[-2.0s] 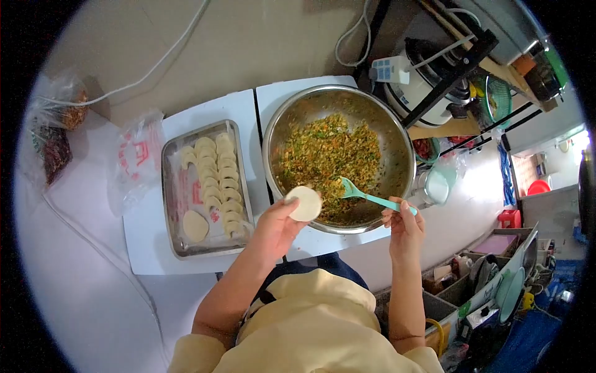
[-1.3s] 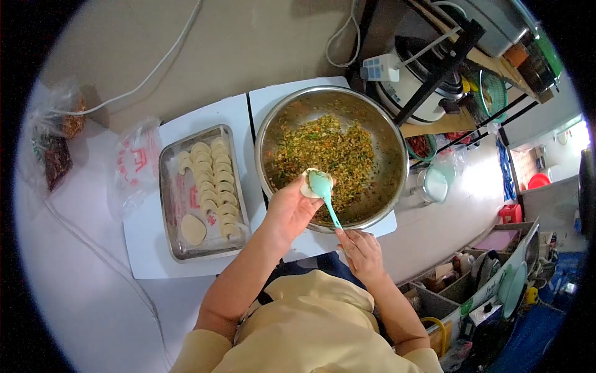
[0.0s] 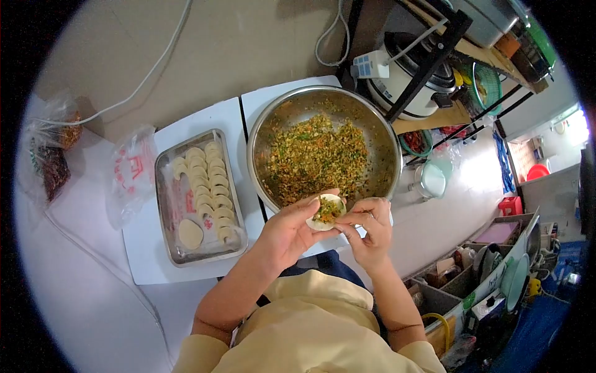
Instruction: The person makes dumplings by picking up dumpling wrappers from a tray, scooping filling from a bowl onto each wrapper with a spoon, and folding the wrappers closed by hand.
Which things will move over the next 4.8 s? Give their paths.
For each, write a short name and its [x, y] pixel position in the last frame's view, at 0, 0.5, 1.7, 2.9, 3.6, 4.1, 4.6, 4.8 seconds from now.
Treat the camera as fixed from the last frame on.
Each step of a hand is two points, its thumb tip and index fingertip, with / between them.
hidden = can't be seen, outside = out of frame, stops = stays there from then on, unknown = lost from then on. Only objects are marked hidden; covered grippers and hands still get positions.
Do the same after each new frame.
round white dumpling wrapper: [326, 212] [330, 219] hidden [343, 211] [350, 216] [356, 217] [355, 218] [353, 213]
left hand: [313, 200]/[334, 193] [339, 244]/[342, 198] [337, 225]/[341, 200] [327, 216]/[341, 200] [336, 220]/[350, 208] [346, 220]/[358, 209] [351, 219]/[355, 210] [347, 215]/[352, 208]
right hand: [336, 229]/[341, 218] [338, 236]/[344, 228] [343, 219]/[348, 210] [349, 225]/[359, 206] [361, 217]/[362, 209] [368, 216]/[368, 206] [372, 214]/[374, 201] [369, 211]/[371, 207]

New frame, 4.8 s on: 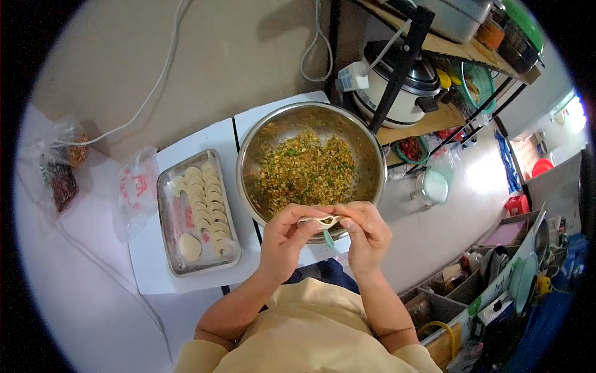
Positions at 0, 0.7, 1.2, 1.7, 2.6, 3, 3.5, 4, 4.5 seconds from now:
round white dumpling wrapper: [321, 222] [315, 223] [316, 221] [310, 223] [310, 213] [313, 216] [318, 227] [321, 231] [316, 238]
left hand: [315, 224]/[320, 217] [316, 224]/[313, 218] [312, 221]/[307, 218] [322, 226]/[312, 188] [321, 219]/[327, 210] [317, 217]/[325, 215] [323, 227]/[329, 224] [326, 230]/[330, 231] [322, 231]/[328, 233]
right hand: [337, 220]/[339, 216] [328, 223]/[331, 214] [323, 222]/[323, 215] [322, 218]/[318, 210] [322, 209]/[318, 201] [317, 207]/[317, 202] [324, 211]/[320, 207] [326, 215]/[324, 212] [317, 219]/[315, 218]

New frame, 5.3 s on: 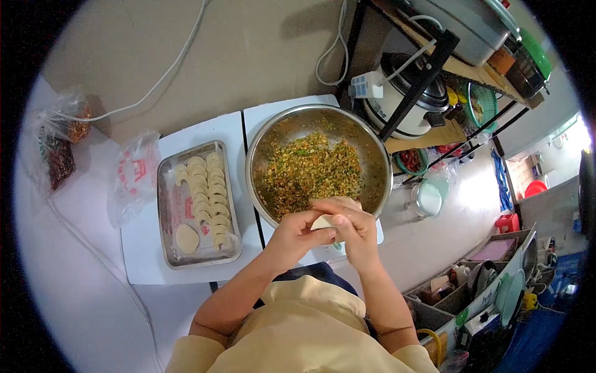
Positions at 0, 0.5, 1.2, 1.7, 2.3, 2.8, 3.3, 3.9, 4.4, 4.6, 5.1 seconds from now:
mint green plastic spoon: [337, 245] [337, 245] [337, 245] [337, 245] [337, 245] [337, 245] [337, 245] [337, 245] [313, 230] [305, 232] [333, 217]
round white dumpling wrapper: [324, 225] [317, 216] [297, 221] [254, 235] [203, 210] [183, 184] stops
round white dumpling wrapper: [186, 239] [186, 239] [186, 239] [186, 239] [186, 239] [186, 239] [186, 239] [189, 240] [178, 243] [186, 244] [248, 227]
left hand: [333, 232]/[340, 218] [317, 216]/[324, 210] [292, 219]/[298, 213] [258, 239]/[264, 216] [204, 217]/[204, 203] [181, 186]/[177, 181] [183, 229]/[181, 225] [188, 236]/[181, 231] [171, 244]/[173, 241] [176, 240]/[182, 236] [236, 218]/[246, 214]
right hand: [330, 217]/[320, 212] [352, 207]/[340, 216] [314, 225]/[315, 234] [259, 229]/[261, 222] [222, 247]/[212, 227] [294, 265]/[289, 253] [336, 254]/[332, 244] [363, 239]/[359, 228] [344, 245]/[335, 225] [331, 247]/[325, 230] [346, 231]/[346, 225]

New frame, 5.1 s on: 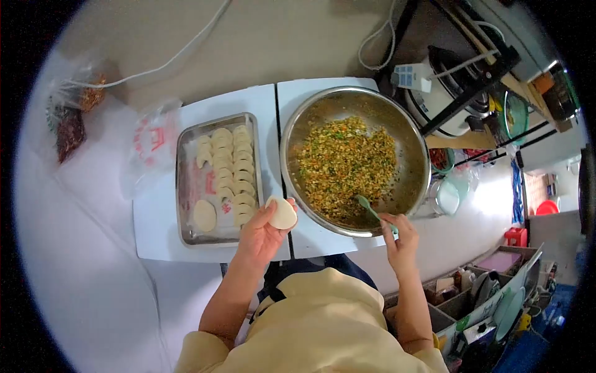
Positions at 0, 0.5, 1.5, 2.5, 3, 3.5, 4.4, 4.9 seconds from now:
round white dumpling wrapper: [281, 214] [290, 209] [301, 202] [345, 186] [348, 191] [364, 208] [374, 220] [371, 220]
left hand: [269, 203]/[279, 198] [282, 199]/[293, 194] [294, 196]/[305, 185] [335, 174]/[348, 169] [351, 187]/[358, 176] [361, 194]/[375, 192] [374, 235]/[385, 206] [376, 225]/[384, 204]
right hand: [382, 228]/[384, 222] [388, 222]/[387, 217] [399, 221]/[386, 219] [400, 235]/[393, 221] [372, 240]/[373, 225] [372, 226]/[378, 216] [381, 234]/[389, 213] [381, 222]/[384, 212]

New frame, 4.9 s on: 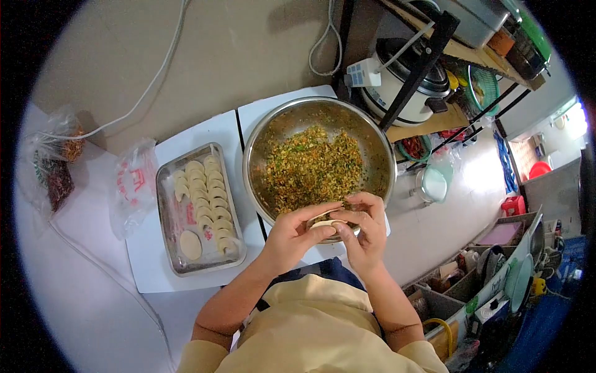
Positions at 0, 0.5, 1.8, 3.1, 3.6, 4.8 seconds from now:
round white dumpling wrapper: [326, 225] hidden [323, 217] [319, 218] [319, 220] [328, 206]
left hand: [332, 229]/[338, 206] [324, 227]/[331, 207] [325, 217]/[325, 208] [328, 220]/[322, 188] [331, 225]/[325, 185] [339, 213]/[340, 203]
right hand: [336, 225]/[336, 214] [338, 226]/[343, 214] [342, 214]/[344, 208] [332, 212]/[332, 204] [329, 215]/[328, 205] [337, 202]/[338, 197]

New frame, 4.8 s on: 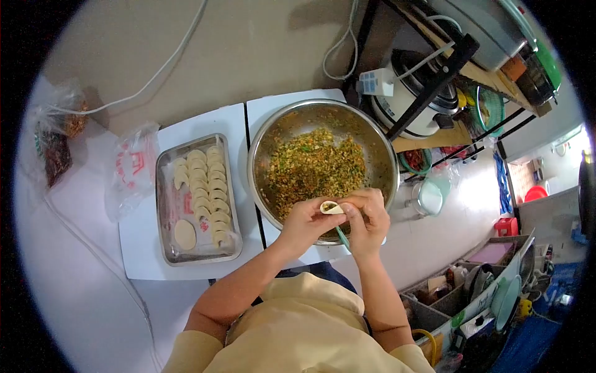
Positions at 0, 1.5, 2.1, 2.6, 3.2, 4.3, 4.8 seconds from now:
round white dumpling wrapper: [332, 209] [331, 223] [335, 225] [330, 237] [323, 241] [281, 225] [254, 232]
left hand: [343, 217]/[344, 207] [340, 230]/[342, 217] [335, 228]/[338, 223] [336, 231]/[339, 233] [328, 234]/[333, 234] [280, 230]/[289, 219] [250, 237]/[255, 226]
right hand: [343, 206]/[344, 201] [336, 221]/[337, 214] [338, 216]/[336, 213] [338, 217]/[335, 212] [327, 222]/[326, 215] [315, 219]/[310, 227] [272, 241]/[278, 246]

